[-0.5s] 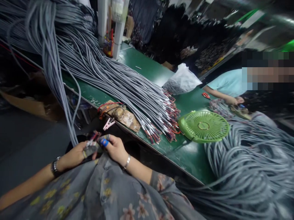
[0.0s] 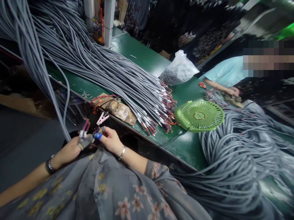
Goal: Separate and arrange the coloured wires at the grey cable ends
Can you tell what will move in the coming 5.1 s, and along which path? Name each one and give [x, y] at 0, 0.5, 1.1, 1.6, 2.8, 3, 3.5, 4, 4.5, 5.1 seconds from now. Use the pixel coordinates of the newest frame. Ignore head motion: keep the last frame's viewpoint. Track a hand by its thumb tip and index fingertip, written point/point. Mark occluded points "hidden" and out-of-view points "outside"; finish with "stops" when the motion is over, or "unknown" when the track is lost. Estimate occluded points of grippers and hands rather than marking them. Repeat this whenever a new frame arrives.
bunch of grey cables with coloured wire ends: [84, 137] [85, 136] [81, 135] [87, 136] [75, 132] [76, 133] [85, 136] [81, 133] stops
left hand: [98, 139]/[94, 146] [97, 142]/[91, 150] [95, 140]/[93, 144] [98, 143]/[94, 147] [95, 136]/[89, 139] [95, 137]/[88, 139] [99, 144]/[92, 148] [96, 138]/[92, 141] [101, 140]/[92, 143] [100, 140]/[91, 144]
right hand: [89, 137]/[97, 135] [92, 132]/[100, 135] [91, 136]/[96, 133] [96, 127]/[103, 133] [98, 128]/[105, 132] [97, 131]/[100, 132] [89, 138]/[97, 136] [90, 134]/[99, 134] [89, 134]/[95, 133] [90, 132]/[97, 134]

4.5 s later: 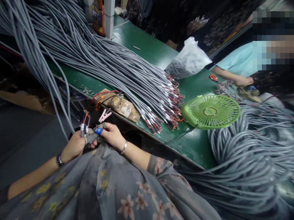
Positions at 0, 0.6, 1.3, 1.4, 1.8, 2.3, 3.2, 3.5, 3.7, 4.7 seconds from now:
bunch of grey cables with coloured wire ends: [85, 131] [84, 131] [82, 131] [81, 131] [79, 131] [77, 129] [83, 131] [80, 130] [79, 128] [79, 128]
left hand: [103, 138]/[94, 141] [102, 137]/[93, 142] [100, 136]/[92, 142] [100, 135]/[92, 141] [95, 134]/[92, 136] [96, 133]/[91, 136] [99, 136]/[93, 141] [96, 135]/[93, 139] [97, 134]/[92, 138] [99, 133]/[94, 138]
right hand: [91, 132]/[98, 130] [91, 130]/[99, 131] [91, 129]/[99, 131] [91, 128]/[99, 130] [91, 132]/[100, 130] [97, 132]/[102, 133] [90, 131]/[98, 131] [95, 126]/[100, 130] [109, 111]/[105, 123] [105, 110]/[103, 117]

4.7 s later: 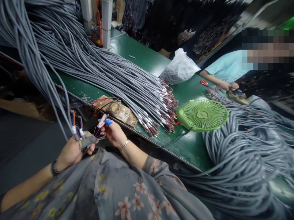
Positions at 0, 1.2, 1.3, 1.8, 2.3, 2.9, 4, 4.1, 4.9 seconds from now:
bunch of grey cables with coloured wire ends: [78, 134] [77, 132] [78, 130] [81, 129] [78, 131] [82, 128] [78, 130] [80, 129] [76, 134]

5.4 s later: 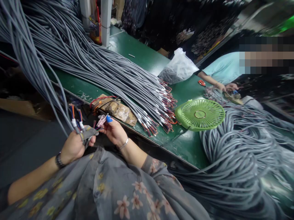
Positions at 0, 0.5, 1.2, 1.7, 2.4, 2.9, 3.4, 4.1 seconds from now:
bunch of grey cables with coloured wire ends: [79, 127] [78, 131] [83, 136] [79, 133] [83, 127] [80, 132] [81, 129] [75, 132]
left hand: [98, 132]/[93, 135] [97, 135]/[92, 140] [99, 142]/[94, 146] [99, 137]/[92, 141] [101, 131]/[94, 137] [99, 135]/[94, 141] [100, 132]/[95, 135] [97, 135]/[91, 138]
right hand: [103, 112]/[102, 120] [105, 113]/[100, 123] [94, 138]/[97, 134] [94, 133]/[99, 134] [105, 113]/[99, 121] [105, 113]/[101, 121] [107, 115]/[102, 124] [104, 112]/[100, 121]

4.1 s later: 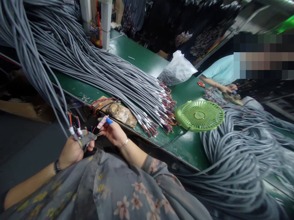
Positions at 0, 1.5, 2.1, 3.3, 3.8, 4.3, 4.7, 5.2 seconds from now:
bunch of grey cables with coloured wire ends: [76, 134] [77, 135] [80, 139] [79, 137] [88, 139] [86, 139] [80, 137] [84, 138]
left hand: [97, 137]/[91, 140] [97, 137]/[91, 140] [98, 141]/[93, 144] [95, 137]/[92, 142] [99, 145]/[95, 148] [100, 146]/[97, 149] [99, 141]/[93, 143] [100, 142]/[95, 145]
right hand: [105, 114]/[101, 123] [104, 122]/[101, 131] [95, 129]/[101, 132] [100, 121]/[99, 131] [93, 137]/[98, 137] [93, 138]/[99, 137] [91, 135]/[99, 135] [88, 135]/[96, 134]

